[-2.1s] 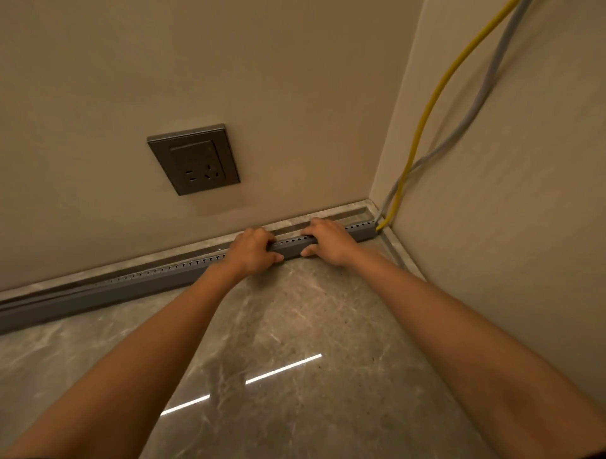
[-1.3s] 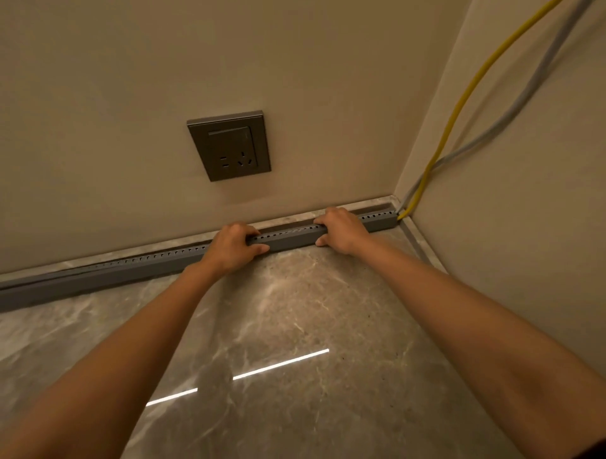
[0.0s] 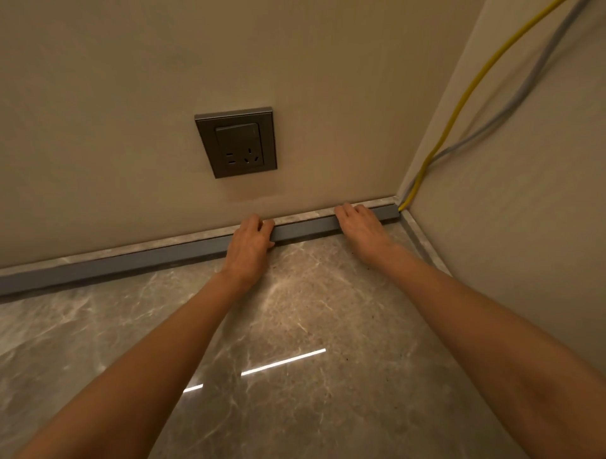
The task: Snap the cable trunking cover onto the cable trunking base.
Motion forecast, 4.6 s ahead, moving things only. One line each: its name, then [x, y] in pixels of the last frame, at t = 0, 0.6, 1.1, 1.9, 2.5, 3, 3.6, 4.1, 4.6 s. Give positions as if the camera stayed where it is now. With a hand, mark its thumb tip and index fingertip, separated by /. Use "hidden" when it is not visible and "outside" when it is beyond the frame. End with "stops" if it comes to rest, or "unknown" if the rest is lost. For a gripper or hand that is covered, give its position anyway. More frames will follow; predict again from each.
grey slotted cable trunking with cover: [180, 253] [179, 254] [136, 263] [139, 274] [152, 275] [150, 274] [127, 278] [120, 279] [131, 277]
left hand: [269, 240]/[268, 227] [264, 243]/[265, 233] [205, 246]/[198, 243] [177, 273]/[173, 258] [170, 271]/[167, 261] [130, 289]/[123, 273] [103, 286]/[110, 274] [95, 292]/[104, 275] [61, 296]/[68, 282]
right hand: [354, 228]/[337, 208] [351, 218]/[345, 213] [266, 241]/[268, 226] [204, 275]/[207, 252] [199, 270]/[208, 253] [183, 274]/[200, 255] [127, 283]/[145, 264] [122, 289]/[138, 271] [93, 291]/[113, 269]

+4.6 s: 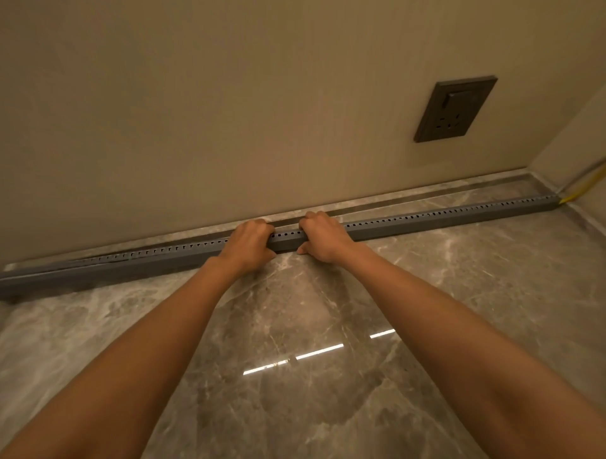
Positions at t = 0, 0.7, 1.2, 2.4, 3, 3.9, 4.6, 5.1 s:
grey slotted cable trunking with cover: [327, 234] [318, 237] [316, 238] [316, 235] [303, 238] [262, 246] [248, 248] [233, 250]
left hand: [273, 249]/[270, 239] [242, 254]/[238, 244] [244, 249]/[236, 243] [199, 253]/[195, 243] [138, 268]/[137, 258] [90, 277]/[89, 265] [84, 276]/[86, 262] [11, 294]/[18, 273]
right hand: [297, 246]/[304, 229] [250, 252]/[262, 240] [252, 253]/[264, 241] [217, 255]/[227, 236] [164, 262]/[179, 250] [126, 273]/[145, 265] [99, 277]/[117, 270] [48, 285]/[69, 276]

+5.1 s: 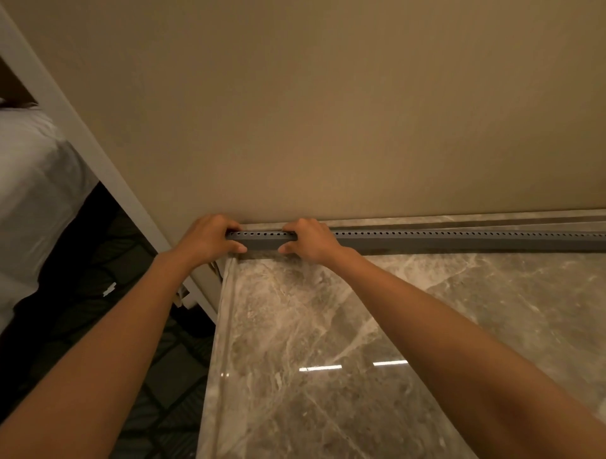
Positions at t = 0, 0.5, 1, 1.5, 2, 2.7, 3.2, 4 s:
grey slotted cable trunking with cover: [454, 240] [451, 242] [466, 236] [476, 236] [501, 235] [520, 231] [513, 229] [553, 224]
left hand: [245, 249]/[243, 233] [248, 246]/[242, 236] [279, 240]/[275, 233] [321, 240]/[322, 228] [508, 243]/[499, 227] [558, 250]/[565, 243] [556, 240]/[557, 236] [580, 230]/[579, 225]
right hand: [277, 246]/[285, 242] [279, 249]/[285, 241] [336, 242]/[336, 226] [390, 243]/[382, 226] [584, 251]/[580, 223] outside outside outside

